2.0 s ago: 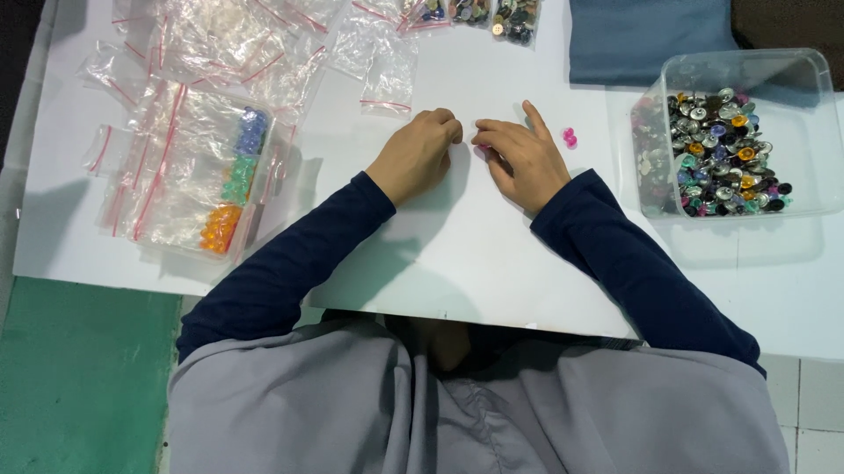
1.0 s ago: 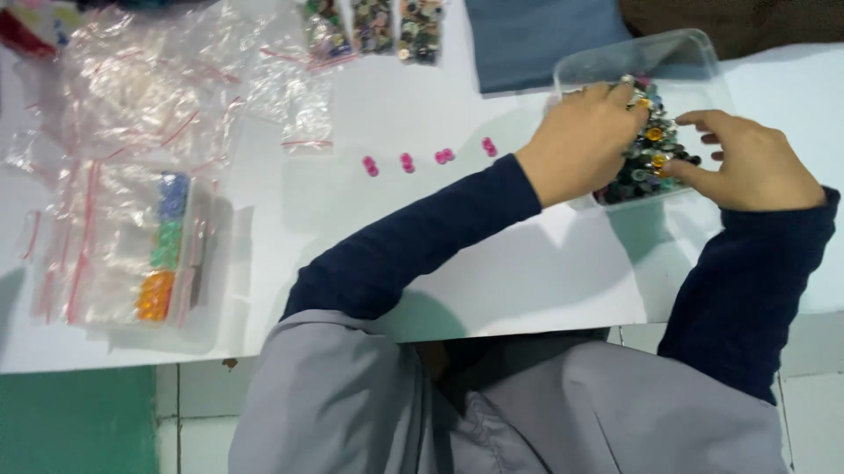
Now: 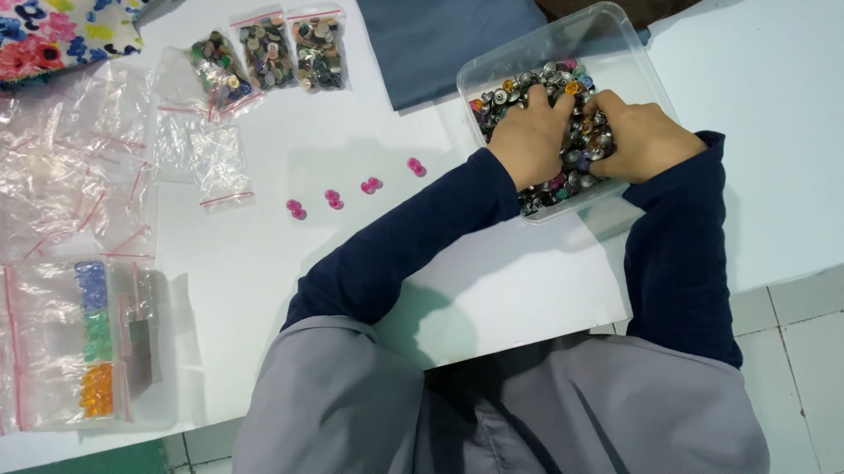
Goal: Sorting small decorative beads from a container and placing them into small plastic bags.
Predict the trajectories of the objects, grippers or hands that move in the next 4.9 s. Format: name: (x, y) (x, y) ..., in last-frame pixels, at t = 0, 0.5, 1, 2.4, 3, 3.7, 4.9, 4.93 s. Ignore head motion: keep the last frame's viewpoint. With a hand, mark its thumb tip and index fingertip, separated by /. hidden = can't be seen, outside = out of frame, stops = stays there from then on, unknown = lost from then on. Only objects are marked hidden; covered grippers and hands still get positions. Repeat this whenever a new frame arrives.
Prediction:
handful of mixed metallic and colored beads: (585, 134) (583, 89) (577, 87) hidden hidden hidden hidden hidden
left hand: (542, 162)/(564, 112) (570, 94)/(571, 82) (585, 102)/(581, 63) (508, 98)/(530, 85) (522, 92)/(531, 102) (524, 91)/(527, 100) (530, 101)/(544, 86) (531, 102)/(542, 89)
right hand: (593, 170)/(592, 116) (593, 122)/(577, 74) (601, 101)/(584, 74) (586, 103)/(559, 64) (578, 119)/(561, 74) (572, 116)/(567, 73) (574, 96)/(570, 74) (574, 96)/(569, 75)

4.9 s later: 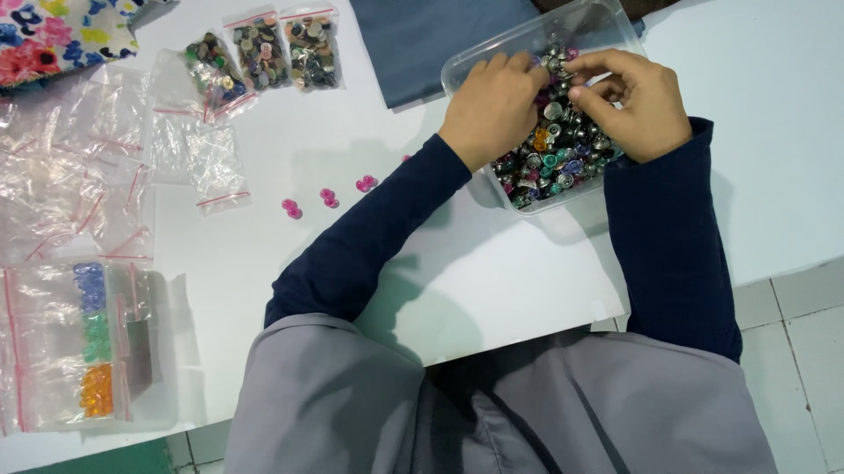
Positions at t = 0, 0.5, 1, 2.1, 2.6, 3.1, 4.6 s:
small clear zip bag with red seal: (218, 167) (218, 167) (218, 167) (218, 167) (218, 167) (218, 167) (349, 223)
left hand: (530, 96)/(541, 83) (523, 98)/(528, 109) (560, 74)/(535, 84) (258, 229)/(242, 218) (262, 221)/(242, 213) (242, 221)/(232, 204) (310, 255)/(267, 228)
right hand: (574, 90)/(569, 68) (569, 96)/(562, 74) (569, 82)/(573, 81) (284, 217)/(278, 209) (269, 216)/(251, 206) (267, 221)/(257, 213) (330, 231)/(339, 233)

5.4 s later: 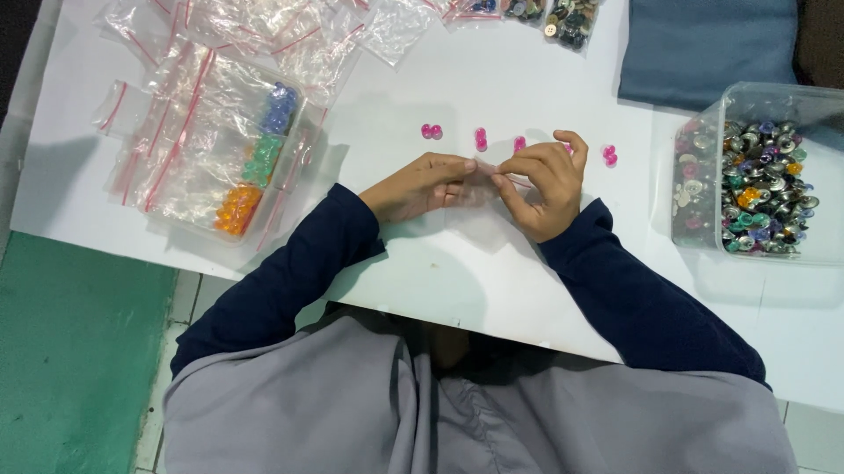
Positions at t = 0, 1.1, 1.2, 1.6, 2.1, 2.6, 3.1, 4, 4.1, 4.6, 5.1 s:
small clear zip bag with red seal: (480, 192) (458, 188) (460, 186) (465, 196) (464, 196) (437, 172) (447, 180) (454, 199) (447, 212) (446, 225) (461, 193)
pair of pink beads: (481, 140) (481, 140) (481, 140) (481, 140) (481, 140) hidden hidden (438, 213) (427, 222) (429, 232) (442, 220)
pair of pink beads: (431, 132) (431, 132) (431, 132) (431, 132) (431, 132) (431, 132) (431, 132) (431, 132) (431, 132) (471, 137) (511, 143)
left hand: (481, 162)/(496, 173) (474, 157)/(496, 157) (483, 158)/(509, 168) (489, 171)/(509, 167) (482, 171)/(499, 181) (436, 126)/(491, 155) (457, 143)/(488, 172) (480, 174)/(496, 201) (465, 209)/(499, 217) (444, 203)/(494, 224) (468, 155)/(496, 185)
right hand: (492, 175)/(499, 169) (494, 182)/(501, 183) (496, 177)/(502, 178) (497, 181)/(493, 180) (500, 185)/(495, 178) (477, 157)/(472, 135) (514, 140)/(502, 133) (513, 157)/(493, 150) (521, 154)/(497, 144) (433, 145)/(416, 129) (510, 149)/(518, 131)

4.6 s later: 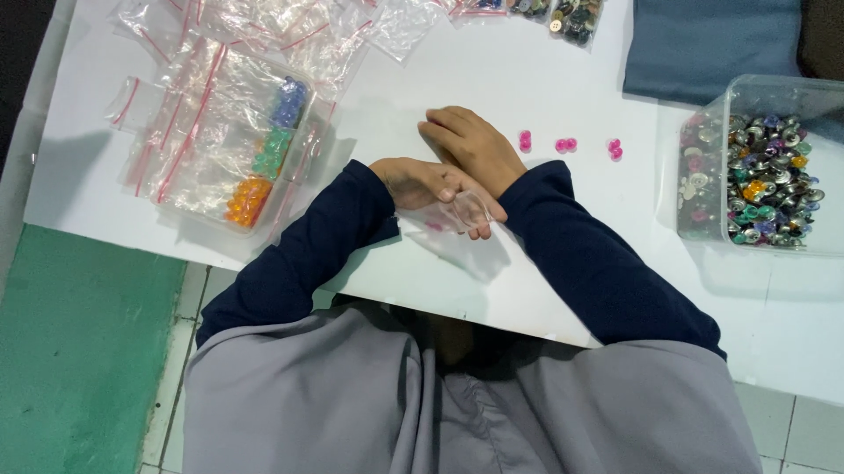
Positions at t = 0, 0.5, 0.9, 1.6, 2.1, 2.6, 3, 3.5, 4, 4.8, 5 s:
small clear zip bag with red seal: (451, 219) (466, 188) (481, 191) (472, 142) (487, 171) (483, 175) (478, 145) (479, 141) (494, 181) (487, 142) (485, 141)
pair of pink beads: (435, 225) (447, 213) (467, 219) (466, 175) (461, 194) (459, 197) hidden hidden hidden hidden hidden
pair of pink beads: (525, 141) (525, 141) (525, 141) (540, 136) (550, 132) (516, 162) (497, 127) hidden hidden hidden hidden
pair of pink beads: (615, 149) (615, 149) (615, 149) (615, 149) (615, 149) (615, 149) (615, 149) (615, 149) (615, 149) (596, 147) (591, 146)
pair of pink beads: (476, 131) (516, 138) (509, 162) hidden hidden hidden hidden hidden hidden hidden hidden
left hand: (450, 196)/(499, 218) (473, 150)/(501, 180) (494, 146)/(507, 168) (461, 104)/(515, 112) (515, 136)/(526, 165) (508, 144)/(515, 168) (469, 100)/(511, 121) (468, 99)/(514, 123) (515, 143)/(527, 164) (481, 106)/(521, 114) (473, 101)/(516, 110)
right hand: (438, 141)/(421, 125) (515, 144)/(522, 126) (516, 151)/(514, 142) (515, 159)/(509, 156) (546, 137)/(559, 127) (528, 151)/(523, 148) (556, 136)/(554, 120) (548, 160)/(535, 142) (543, 149)/(557, 137) (583, 136)/(604, 97) (597, 154)/(605, 123)

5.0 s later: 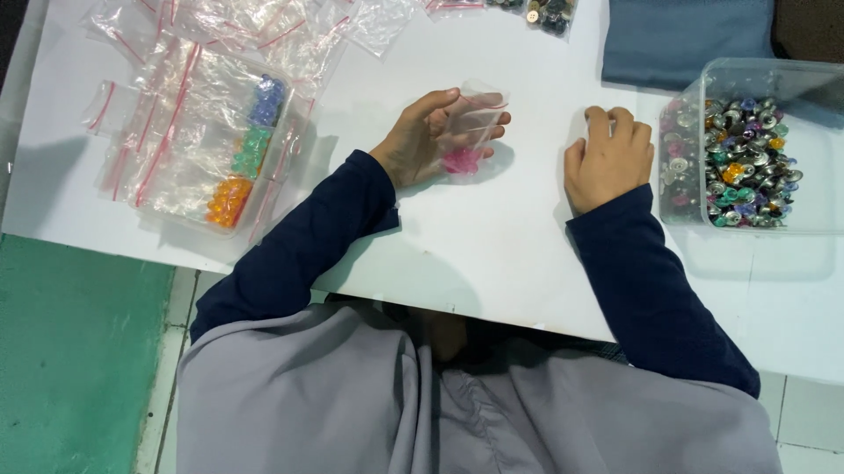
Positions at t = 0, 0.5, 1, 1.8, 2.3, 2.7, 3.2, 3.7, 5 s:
small clear zip bag with red seal: (470, 133) (492, 165) (520, 156) (584, 121) (574, 124) (585, 117) (586, 117) (585, 127) (581, 131)
left hand: (456, 93)/(500, 102) (507, 134)/(532, 151) (529, 121)/(553, 143) (558, 161)/(559, 140) (551, 154)/(555, 152) (555, 159)/(557, 140) (553, 151)/(555, 139) stops
right hand: (583, 144)/(590, 113) (558, 138)/(563, 125) (585, 136)/(573, 116) (570, 136)/(578, 127) (547, 152)/(555, 138) (559, 145)/(564, 133) (572, 140)/(571, 132) (559, 144)/(558, 135) (561, 144)/(583, 129)

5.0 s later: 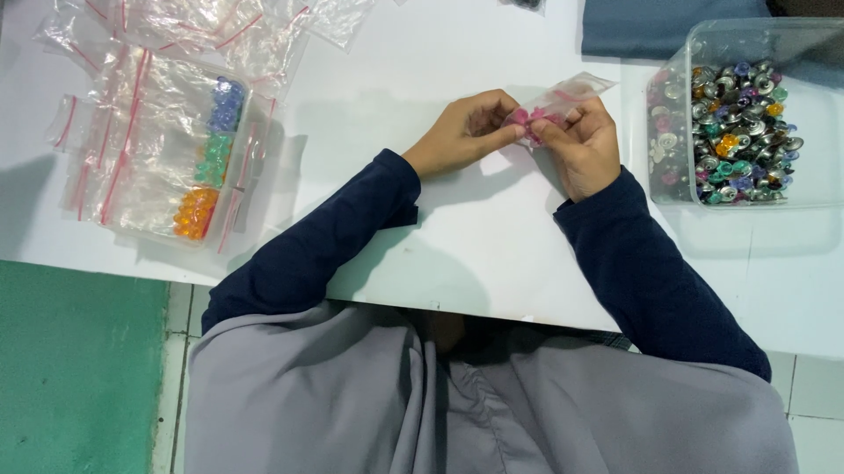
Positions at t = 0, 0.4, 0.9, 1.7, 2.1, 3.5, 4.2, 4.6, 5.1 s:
small clear zip bag with red seal: (554, 111) (552, 110) (554, 109) (552, 85) (527, 101) (529, 94) (538, 98) stops
left hand: (523, 131)/(523, 127) (522, 129)/(520, 131) (522, 134)/(515, 138) (518, 120)/(523, 119) (511, 110)/(513, 112) (523, 137)/(518, 126) (523, 134)/(519, 125) stops
right hand: (536, 126)/(558, 108) (535, 131)/(553, 90) (535, 133)/(548, 99) (551, 109)/(556, 94) (532, 125)/(534, 114) (549, 115)/(545, 109) (546, 120)/(539, 112) (537, 118)/(532, 125) (530, 125)/(531, 125)

